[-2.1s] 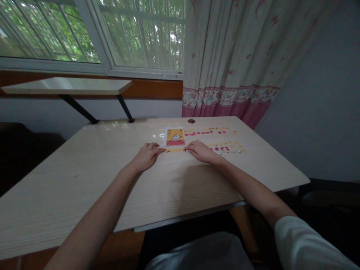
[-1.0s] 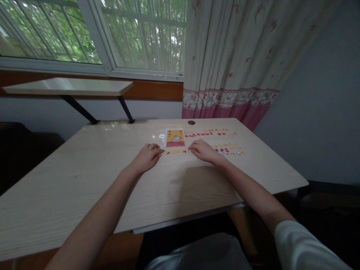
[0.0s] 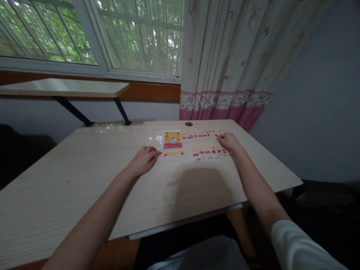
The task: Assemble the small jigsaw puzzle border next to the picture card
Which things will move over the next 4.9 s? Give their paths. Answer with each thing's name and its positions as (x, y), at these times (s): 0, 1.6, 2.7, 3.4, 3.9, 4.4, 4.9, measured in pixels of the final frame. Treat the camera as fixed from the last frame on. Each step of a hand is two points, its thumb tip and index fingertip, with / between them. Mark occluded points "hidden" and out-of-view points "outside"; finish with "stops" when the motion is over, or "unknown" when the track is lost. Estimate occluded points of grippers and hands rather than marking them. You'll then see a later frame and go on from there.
yellow and red jigsaw piece: hidden (213, 131) (212, 131) (170, 154) (168, 156) stops
left hand: (156, 156)/(161, 154) (156, 156)/(161, 153) (156, 157)/(161, 154) (170, 154)/(167, 153) (169, 155)/(165, 154) (159, 155)/(163, 154) (161, 156)/(164, 154)
right hand: (218, 138)/(218, 140) (215, 133)/(212, 130) (213, 134)/(212, 134) (169, 154)/(173, 154) (173, 155)/(171, 154) (169, 157)/(168, 158) (168, 156)/(169, 157)

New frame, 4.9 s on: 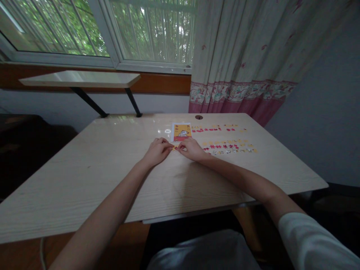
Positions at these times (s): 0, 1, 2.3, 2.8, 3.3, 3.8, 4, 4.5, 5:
right hand: (178, 149)/(178, 150) (179, 150)/(175, 150) (196, 150)/(192, 147) (196, 150)/(191, 148) (195, 150)/(191, 148) (195, 150)/(191, 148) (195, 150)/(191, 147) (202, 141)/(199, 141) (234, 129)/(233, 130)

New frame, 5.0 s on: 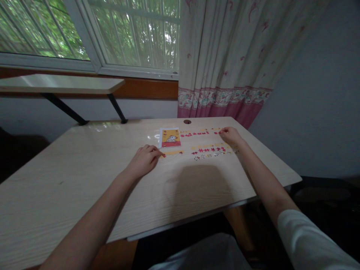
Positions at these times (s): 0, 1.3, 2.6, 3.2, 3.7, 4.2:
right hand: (221, 132)/(220, 133) (214, 136)/(211, 136) (214, 137)/(212, 135) (214, 137)/(211, 135) (212, 136)/(208, 132) (227, 131)/(224, 129)

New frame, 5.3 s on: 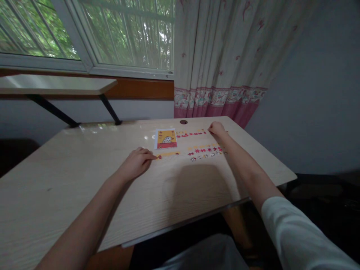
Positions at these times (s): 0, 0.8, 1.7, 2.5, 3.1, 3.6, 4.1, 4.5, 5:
yellow jigsaw piece with red spot: hidden (209, 129) (168, 154) (166, 156) (163, 160) (158, 161) stops
left hand: (150, 159)/(158, 159) (150, 159)/(158, 159) (166, 155)/(165, 156) (165, 157)/(164, 159) (155, 153)/(156, 154) (154, 158)/(157, 158) stops

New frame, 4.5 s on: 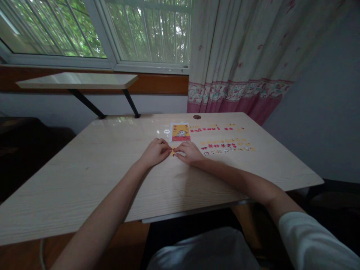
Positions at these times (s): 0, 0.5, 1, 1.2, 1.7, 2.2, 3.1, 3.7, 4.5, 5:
right hand: (175, 154)/(174, 151) (176, 155)/(174, 154) (188, 146)/(186, 147) (193, 142)/(192, 143) (191, 146)/(190, 145) (191, 146)/(190, 146) (190, 147)/(190, 146) (190, 147)/(189, 146) (194, 145)/(191, 147) (195, 146)/(191, 148)

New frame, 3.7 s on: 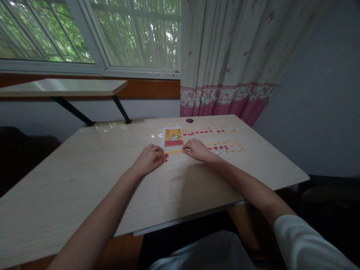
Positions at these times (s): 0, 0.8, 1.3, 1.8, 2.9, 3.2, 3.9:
right hand: (183, 151)/(183, 150) (187, 149)/(185, 151) (188, 150)/(185, 152) (188, 150)/(184, 152) (230, 129)/(226, 128) (230, 129)/(229, 128) (216, 127)/(215, 127)

